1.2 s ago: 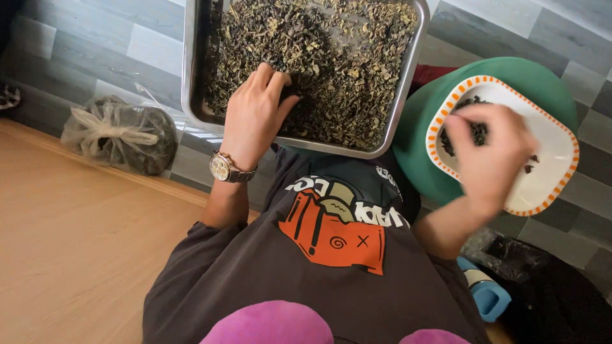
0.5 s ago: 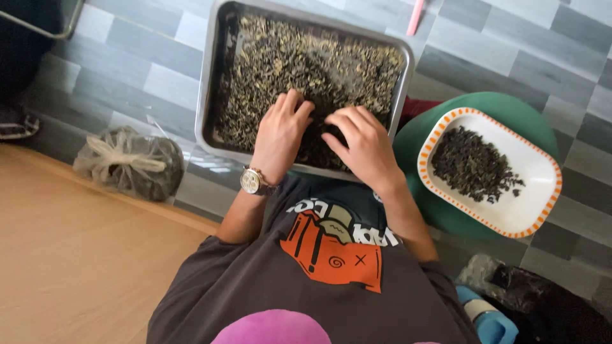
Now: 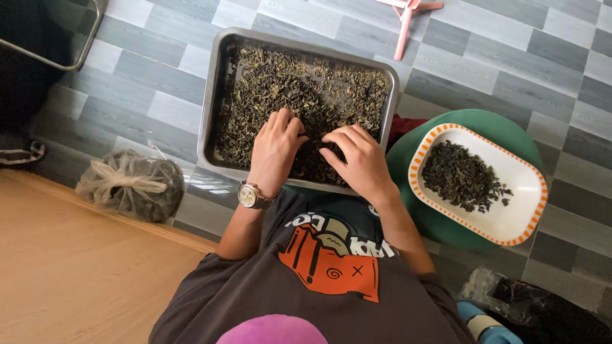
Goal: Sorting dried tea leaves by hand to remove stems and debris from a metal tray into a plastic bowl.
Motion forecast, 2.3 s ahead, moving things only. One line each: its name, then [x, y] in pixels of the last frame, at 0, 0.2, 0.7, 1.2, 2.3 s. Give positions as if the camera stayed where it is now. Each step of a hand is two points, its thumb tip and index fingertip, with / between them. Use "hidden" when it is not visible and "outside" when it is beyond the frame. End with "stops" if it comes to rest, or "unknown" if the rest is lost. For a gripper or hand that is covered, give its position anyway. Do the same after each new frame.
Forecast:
left hand: [306, 139]/[298, 134] [310, 139]/[298, 136] [314, 140]/[302, 142] [326, 149]/[320, 149] [321, 150]/[318, 151]

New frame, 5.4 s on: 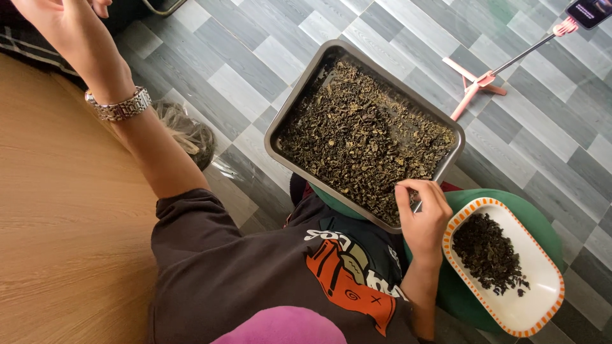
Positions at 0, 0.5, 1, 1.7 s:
right hand: [400, 184]/[400, 186] [526, 245]/[516, 247] [576, 287]/[570, 287] [566, 276]/[560, 278]

